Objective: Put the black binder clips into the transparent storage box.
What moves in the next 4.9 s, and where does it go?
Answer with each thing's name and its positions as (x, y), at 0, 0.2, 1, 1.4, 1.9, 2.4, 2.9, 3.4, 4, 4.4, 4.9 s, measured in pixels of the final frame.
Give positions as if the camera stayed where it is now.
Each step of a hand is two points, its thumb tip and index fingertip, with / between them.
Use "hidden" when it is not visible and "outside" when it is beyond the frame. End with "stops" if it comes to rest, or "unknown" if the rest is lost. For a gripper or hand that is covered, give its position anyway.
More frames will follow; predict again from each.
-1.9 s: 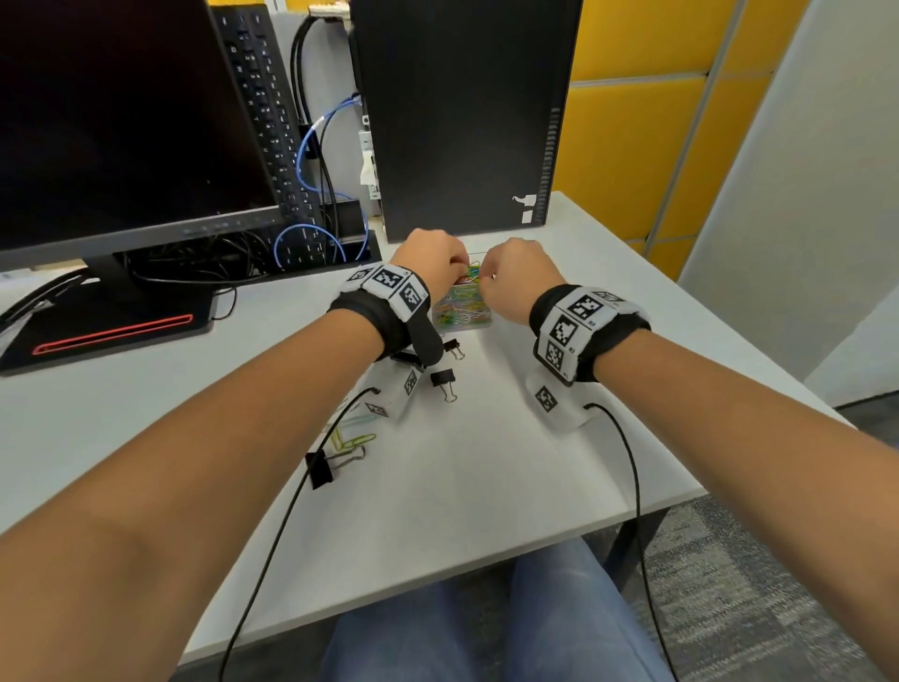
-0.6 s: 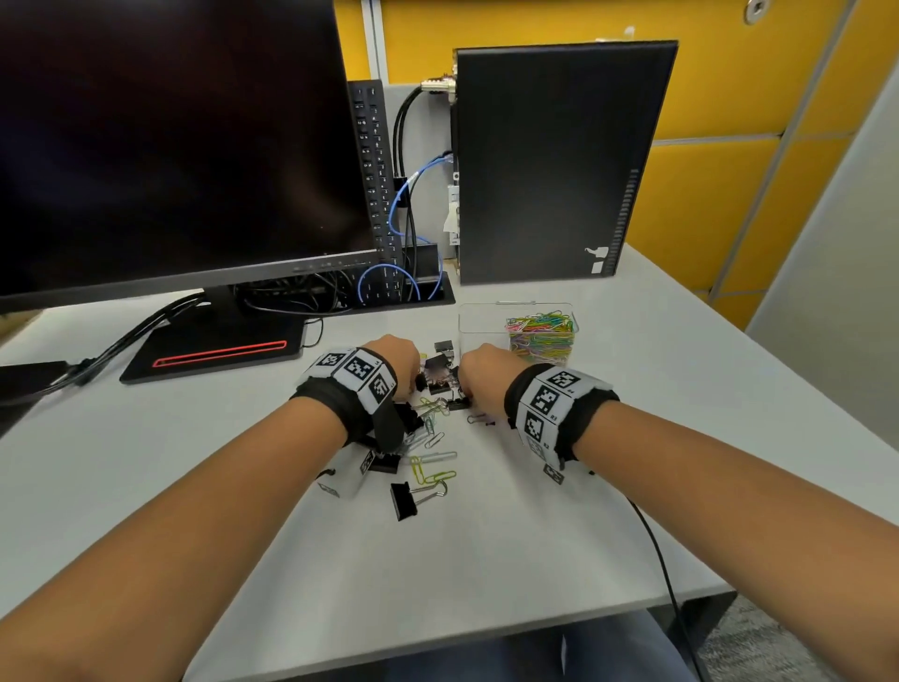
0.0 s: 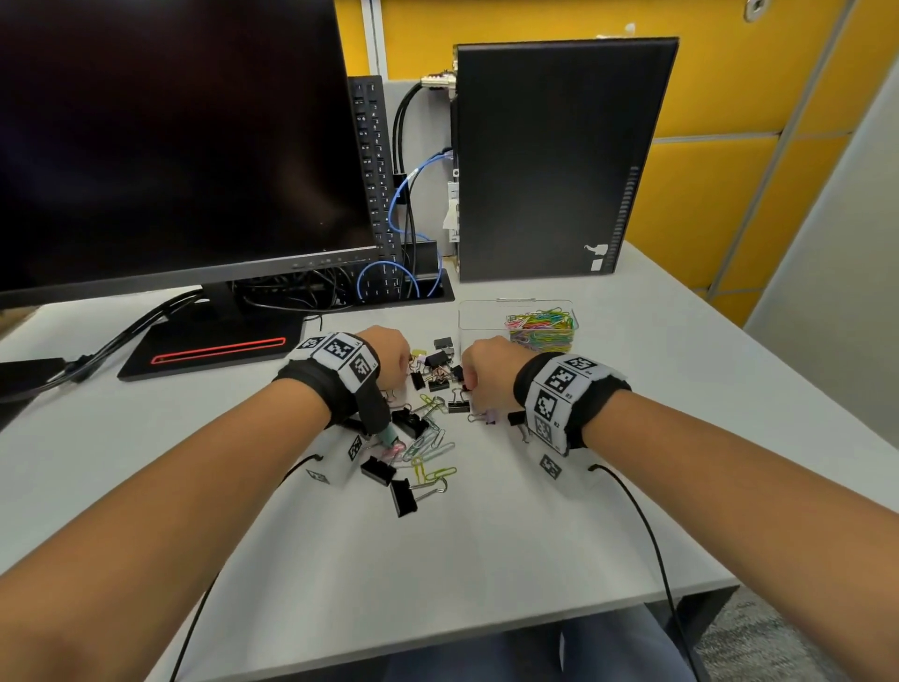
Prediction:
left hand: (402, 370)/(399, 371) (408, 383)/(403, 368) (374, 397)/(369, 383) (372, 385)/(385, 383) (426, 400)/(431, 397) (430, 384)/(433, 385) (507, 290)/(511, 292) (503, 303)/(508, 306) (489, 317)/(494, 322) (453, 404)/(439, 398) (431, 411)/(425, 409)
right hand: (482, 406)/(475, 385) (475, 367)/(471, 360) (510, 309)/(493, 316) (504, 371)/(502, 375) (489, 405)/(485, 382) (497, 368)/(483, 363) (560, 301)/(538, 295) (563, 307)/(554, 300) (542, 308)/(526, 316) (485, 414)/(474, 411) (477, 395)/(469, 394)

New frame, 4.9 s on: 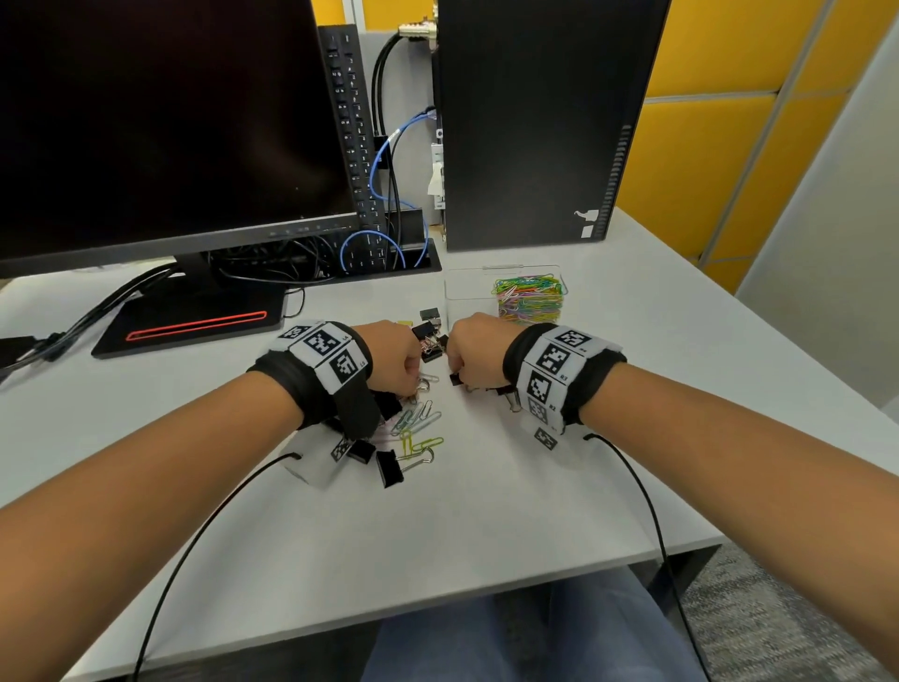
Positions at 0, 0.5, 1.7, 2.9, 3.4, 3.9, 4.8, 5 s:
white paper clip: hidden hidden hidden (425, 414) (489, 296) (513, 229) (506, 282) hidden
green paper clip: hidden hidden (405, 421) (452, 398) (545, 268) (535, 256) (525, 281) hidden
left hand: (418, 382)/(411, 381) (408, 394)/(407, 387) (356, 352)/(360, 352) (422, 410)/(411, 406) (481, 294)/(475, 295) (506, 233)/(505, 243) (496, 273)/(490, 277) (501, 277)/(502, 281)
right hand: (464, 365)/(456, 365) (426, 378)/(438, 375) (415, 387)/(392, 385) (465, 385)/(456, 383) (555, 250)/(546, 258) (541, 236)/(538, 241) (542, 265)/(522, 263) (544, 266)/(525, 269)

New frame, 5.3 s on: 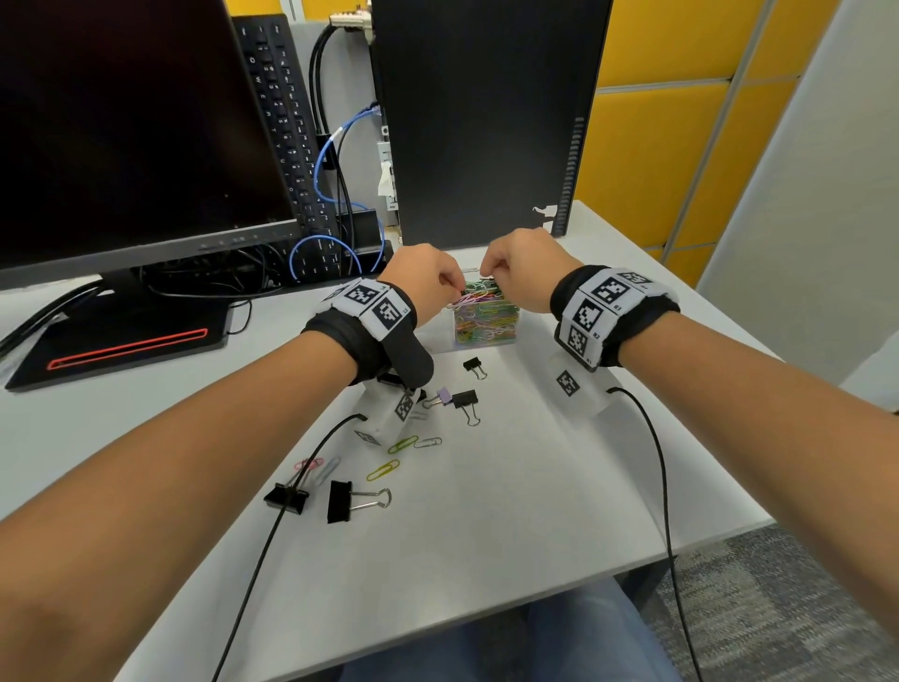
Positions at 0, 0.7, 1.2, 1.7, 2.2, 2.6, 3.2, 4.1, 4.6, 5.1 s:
left hand: (455, 281)/(464, 284) (460, 288)/(454, 274) (451, 287)/(441, 290) (435, 336)/(439, 319) (424, 333)/(425, 331) (421, 333)/(416, 332) (424, 330)/(420, 336) (428, 318)/(431, 308) (460, 277)/(460, 268) (484, 278)/(487, 277)
right hand: (500, 267)/(481, 270) (495, 277)/(483, 272) (480, 278)/(475, 281) (486, 276)/(476, 279) (476, 286)/(475, 292) (477, 286)/(481, 275) (477, 285)/(479, 286) (475, 284)/(477, 287) (489, 263)/(483, 273) (534, 270)/(527, 280)

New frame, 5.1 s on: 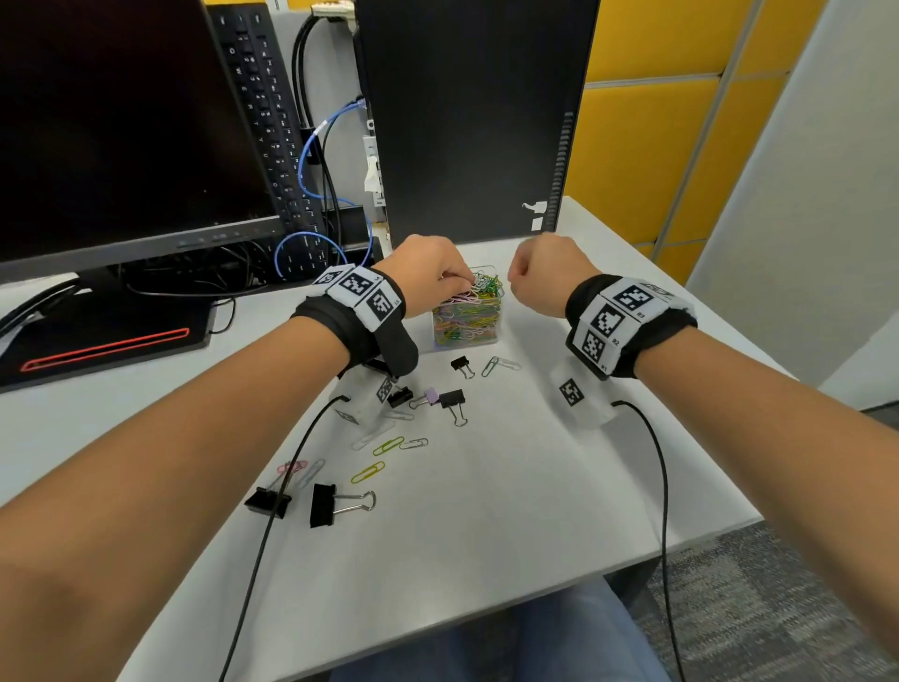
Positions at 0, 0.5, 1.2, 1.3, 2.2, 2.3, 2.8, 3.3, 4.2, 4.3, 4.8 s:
left hand: (470, 276)/(475, 275) (470, 275)/(466, 274) (455, 291)/(452, 271) (452, 293)/(446, 270) (434, 288)/(438, 276) (436, 287)/(441, 278) (425, 297)/(439, 278) (377, 435)/(358, 431) (376, 470)/(371, 459) (377, 469)/(371, 462) (373, 471)/(362, 470)
right hand: (521, 268)/(515, 277) (475, 358)/(499, 340) (530, 268)/(529, 277) (505, 242)/(499, 253) (484, 267)/(464, 266) (480, 266)/(462, 262) (453, 269)/(443, 274) (398, 407)/(397, 410) (415, 444)/(413, 432) (412, 444)/(411, 432) (438, 354)/(441, 355)

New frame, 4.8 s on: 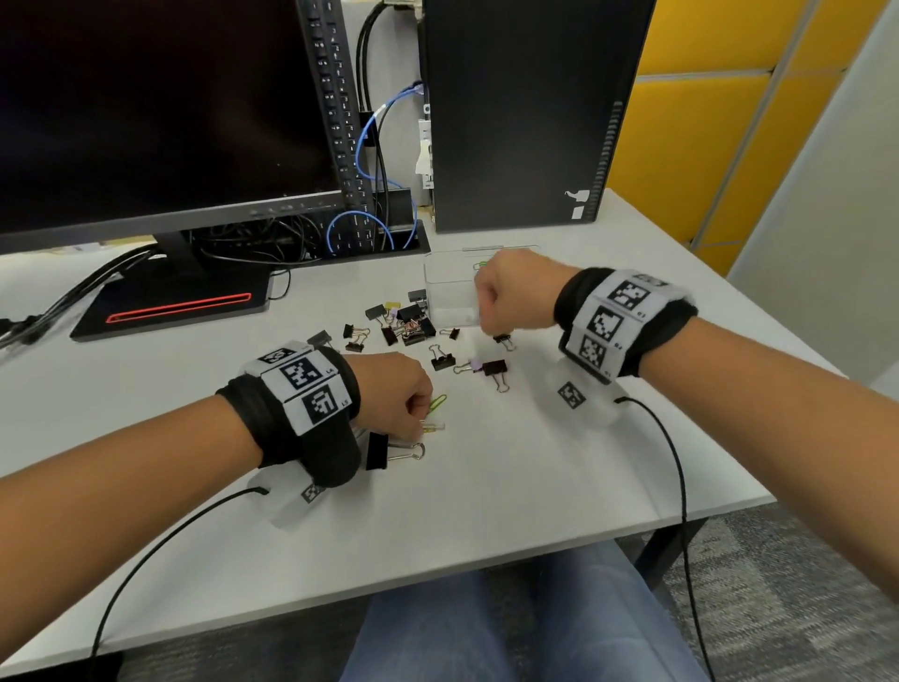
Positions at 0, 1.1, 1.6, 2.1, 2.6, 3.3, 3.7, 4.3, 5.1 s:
yellow paper clip: (431, 426) (495, 262) hidden hidden hidden hidden hidden hidden hidden
left hand: (422, 426)/(414, 423) (493, 246)/(494, 248) (489, 248)/(497, 254) (493, 260)/(500, 263) (492, 259)/(504, 261) (480, 265)/(486, 270) (489, 261)/(499, 264) (460, 277)/(464, 271) (344, 416)/(347, 414)
right hand: (487, 322)/(492, 322) (526, 240)/(512, 242) (536, 235)/(518, 233) (529, 252)/(521, 257) (538, 255)/(529, 261) (512, 260)/(521, 266) (525, 254)/(525, 263) (498, 265)/(497, 275) (435, 393)/(435, 395)

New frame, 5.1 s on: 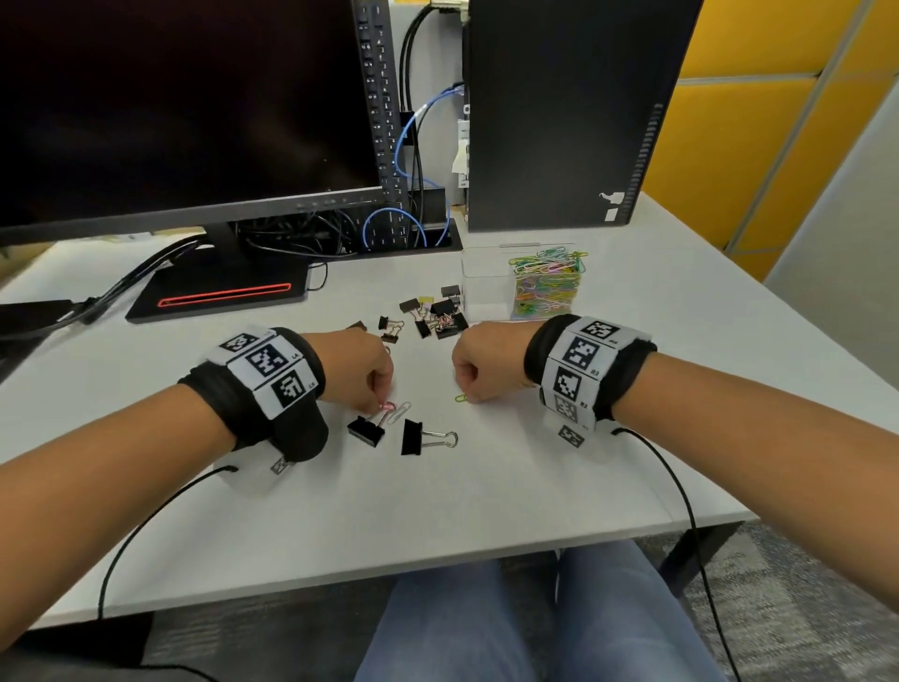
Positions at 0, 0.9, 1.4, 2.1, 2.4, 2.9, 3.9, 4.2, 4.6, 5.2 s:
medium black binder clip: (527, 367) (527, 367) (527, 367) (527, 367) (527, 367) (527, 367) (527, 367) (532, 370) (498, 296) (496, 281)
small black binder clip: hidden hidden hidden hidden hidden hidden (424, 328) (424, 327) (418, 306) (474, 251)
pink paper clip: (386, 406) (383, 321) (432, 270) (461, 254) (489, 262) (523, 256) hidden hidden hidden hidden
pale blue paper clip: (400, 412) (397, 410) (398, 410) (408, 401) (429, 404) hidden hidden hidden hidden hidden
left hand: (380, 403)/(382, 401) (378, 318)/(383, 321) (428, 268)/(423, 274) (453, 247)/(451, 253) (486, 252)/(477, 260) (515, 245)/(516, 252) (418, 314)/(415, 310) (433, 338)/(419, 322) (421, 315)/(417, 301) (472, 260)/(470, 243)
right hand: (469, 385)/(468, 388) (410, 403)/(417, 401) (405, 409)/(408, 403) (409, 395)/(408, 388) (435, 405)/(440, 394) (568, 239)/(565, 243) (503, 328)/(502, 326) (513, 369)/(508, 353) (490, 277)/(488, 286) (500, 252)/(492, 264)

